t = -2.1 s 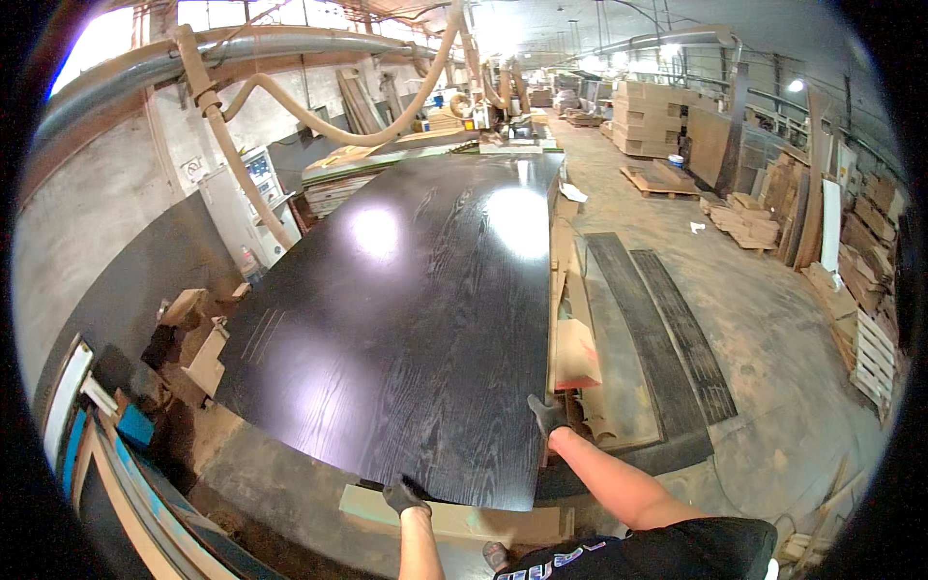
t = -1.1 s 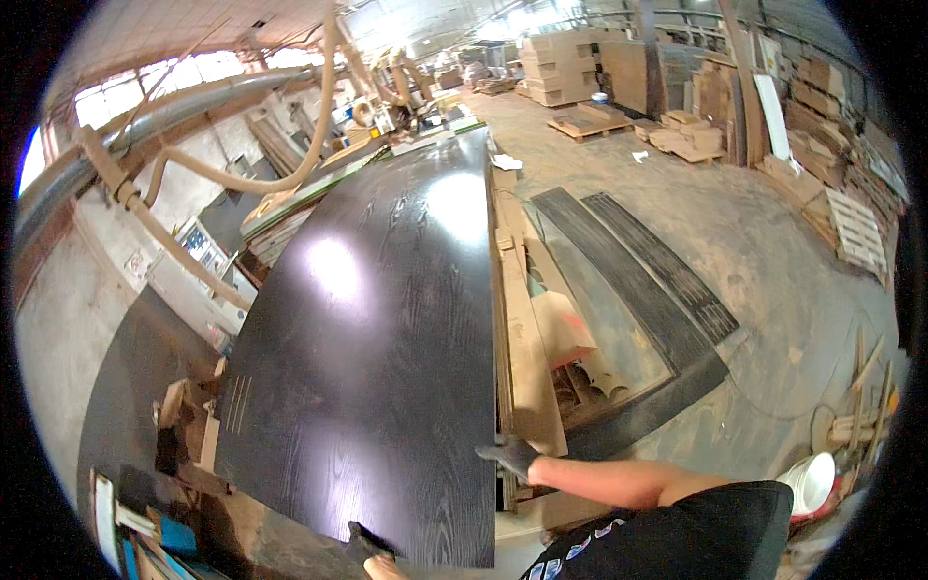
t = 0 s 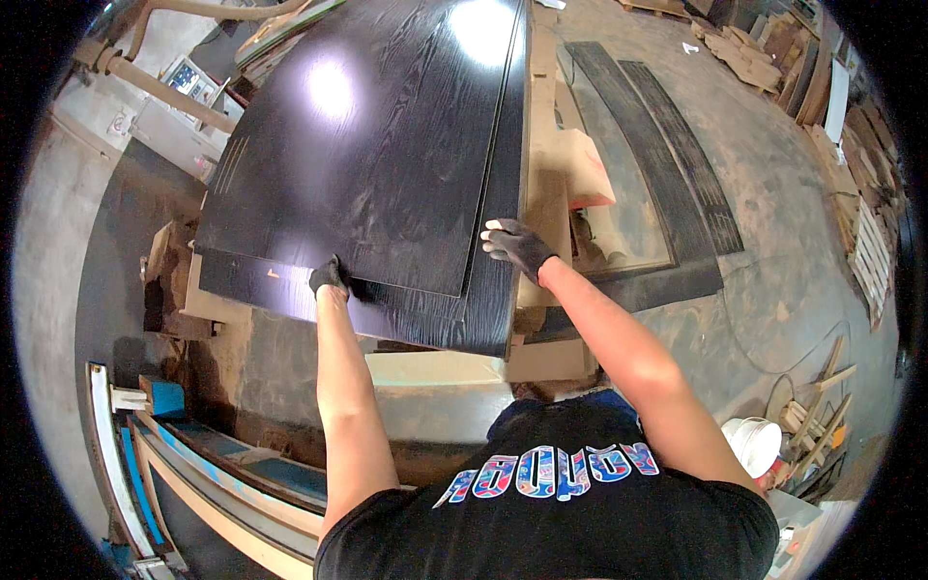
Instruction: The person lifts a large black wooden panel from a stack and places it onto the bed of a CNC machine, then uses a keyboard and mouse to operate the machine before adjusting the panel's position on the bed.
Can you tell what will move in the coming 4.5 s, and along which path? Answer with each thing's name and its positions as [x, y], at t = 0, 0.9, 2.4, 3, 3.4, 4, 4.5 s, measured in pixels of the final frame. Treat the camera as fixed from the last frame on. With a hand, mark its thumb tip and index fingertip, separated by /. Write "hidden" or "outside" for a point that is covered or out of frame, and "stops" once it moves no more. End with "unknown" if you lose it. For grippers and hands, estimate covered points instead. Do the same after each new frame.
black wood-grain panel with scuff marks: [380, 123] [381, 142] [396, 112] [353, 155] stops
left hand: [337, 261]/[333, 270] [379, 272]/[380, 277] [406, 284]/[428, 289] [405, 344]/[411, 340] [523, 505]/[529, 500] [617, 529]/[620, 525] outside
right hand: [486, 233]/[483, 228] [480, 260]/[476, 239] [489, 275]/[495, 273] [471, 303]/[474, 305] [494, 277]/[492, 284] [517, 456]/[526, 456] outside

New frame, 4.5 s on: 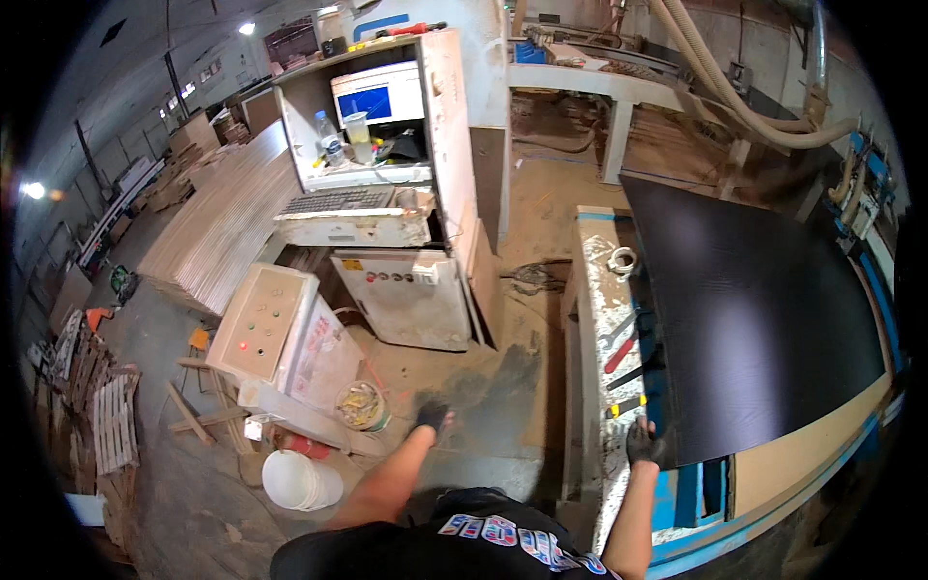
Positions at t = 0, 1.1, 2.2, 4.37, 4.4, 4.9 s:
large black wood-grain panel: [754, 304] [760, 333] [764, 347] [811, 321] [810, 323] [795, 328]
left hand: [445, 400]/[448, 402] [575, 255]/[581, 269] [561, 276]/[564, 280] [685, 244]/[687, 246] [684, 244]/[688, 244] [672, 274]/[670, 277]
right hand: [671, 426]/[656, 420] [671, 541]/[669, 541] outside/[605, 578] [762, 511]/[766, 508] [756, 513]/[763, 510] [729, 507]/[729, 501]

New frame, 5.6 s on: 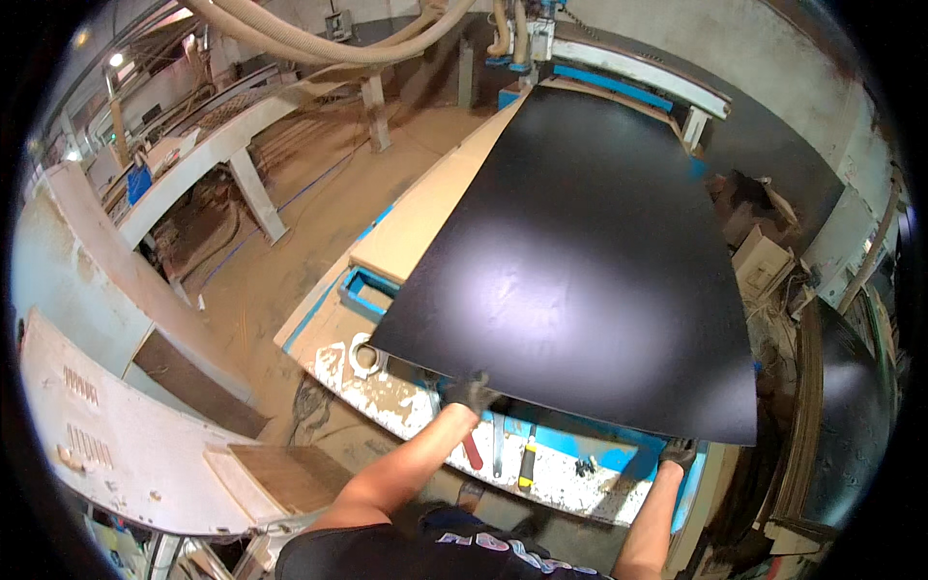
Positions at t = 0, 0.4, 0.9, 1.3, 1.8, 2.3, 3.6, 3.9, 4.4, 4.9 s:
large black wood-grain panel: [587, 239] [613, 265] [616, 271] [597, 248] [512, 203] stops
left hand: [484, 366]/[483, 360] [549, 437]/[553, 439] [456, 393]/[461, 396] [357, 260]/[355, 259] [358, 245]/[359, 238] [361, 245]/[360, 239] [360, 249]/[361, 241] stops
right hand: [700, 436]/[696, 427] [689, 435]/[682, 427] [682, 442]/[679, 440] [654, 400]/[658, 391] [396, 288]/[398, 267] [388, 253]/[394, 239] [436, 235]/[446, 226] [452, 240]/[463, 230] [453, 220]/[471, 215] [407, 237]/[418, 218]

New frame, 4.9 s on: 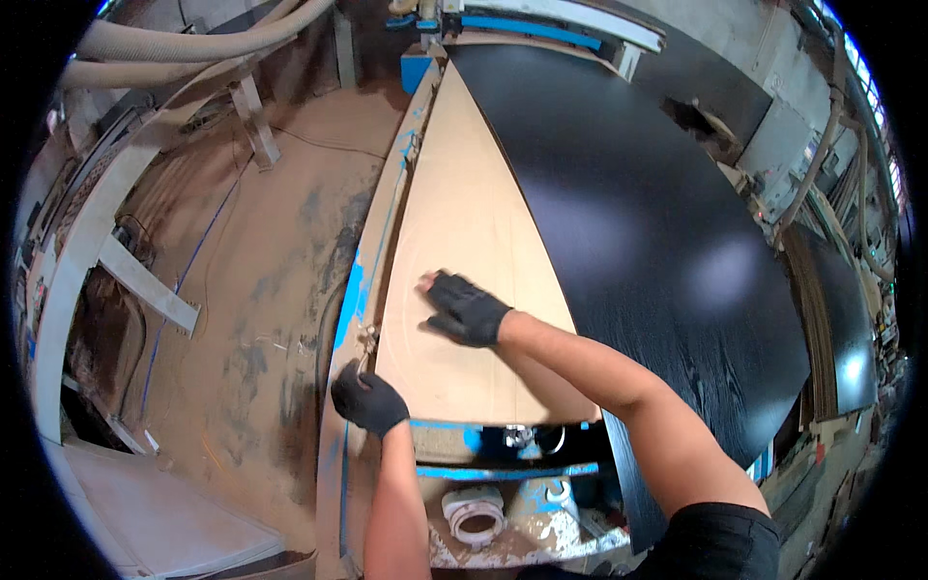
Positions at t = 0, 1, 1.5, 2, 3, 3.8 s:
large black wood-grain panel: [645, 210] [645, 210] [645, 210] [645, 210] [683, 273] [651, 234]
left hand: [359, 376]/[355, 363] [355, 382]/[342, 370] [329, 359]/[320, 354] [409, 383]/[372, 372] [663, 464]/[660, 459] [480, 482]/[454, 464]
right hand: [431, 327]/[429, 285] [494, 253]/[522, 248] [413, 418]/[403, 394] [747, 474]/[747, 470] [748, 424]/[744, 432] [773, 400]/[769, 387]

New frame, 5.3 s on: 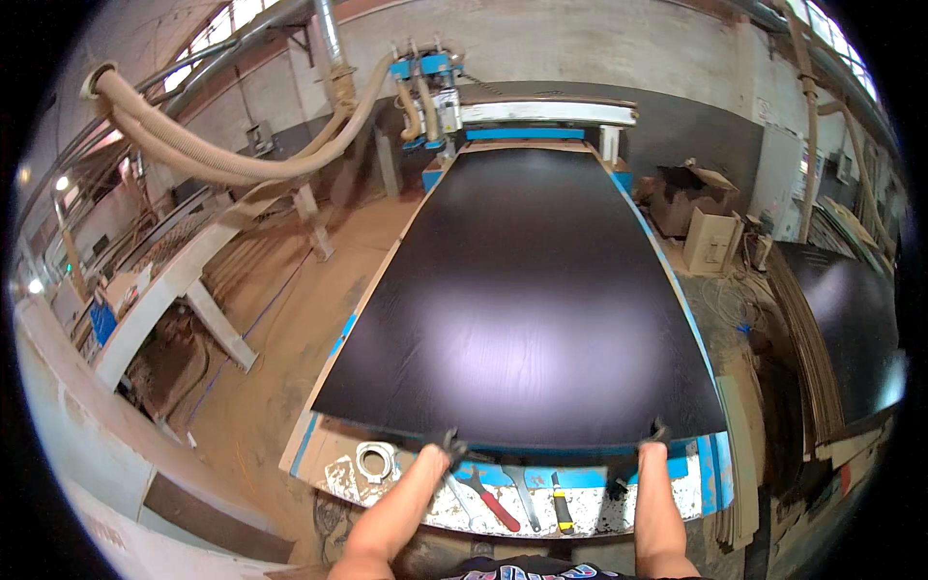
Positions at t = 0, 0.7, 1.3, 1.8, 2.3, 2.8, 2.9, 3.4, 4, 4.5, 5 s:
large black wood-grain panel: [522, 268] [523, 270] [529, 273] [578, 272] stops
left hand: [452, 419]/[459, 424] [483, 376]/[495, 387] [460, 382]/[464, 396] [508, 372]/[495, 371] [636, 374]/[611, 368] [659, 347]/[629, 336] [664, 353]/[634, 339] [661, 366]/[633, 360] [637, 358]/[623, 381] [598, 267]/[588, 279] [597, 281]/[598, 275]
right hand: [659, 413]/[653, 406] [623, 381]/[620, 385] [616, 409]/[612, 420] outside outside [767, 536]/[762, 537] [775, 518]/[768, 521] [767, 414]/[762, 417] [740, 314]/[737, 317] [711, 277]/[708, 280] [678, 237]/[675, 240]

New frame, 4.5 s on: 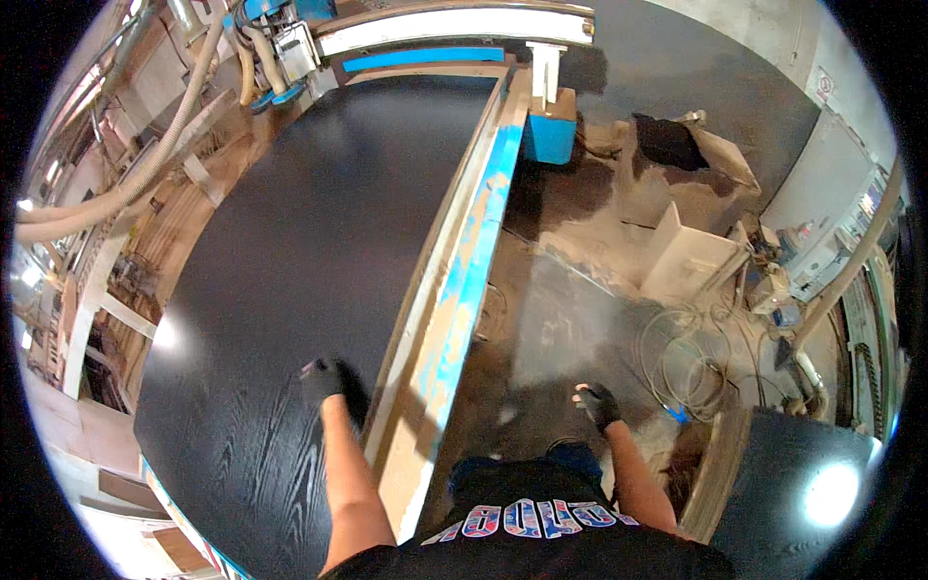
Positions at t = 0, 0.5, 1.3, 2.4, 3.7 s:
large black wood-grain panel: [312, 261] [312, 261] [334, 256] [306, 280] [309, 264]
left hand: [327, 356]/[316, 366] [387, 336]/[386, 329] [399, 323]/[409, 325] [389, 309]/[406, 309] [378, 339]/[392, 334]
right hand: [579, 393]/[576, 392] [557, 289]/[552, 291] [512, 187]/[509, 191] [480, 134]/[476, 136] [462, 151]/[458, 158]

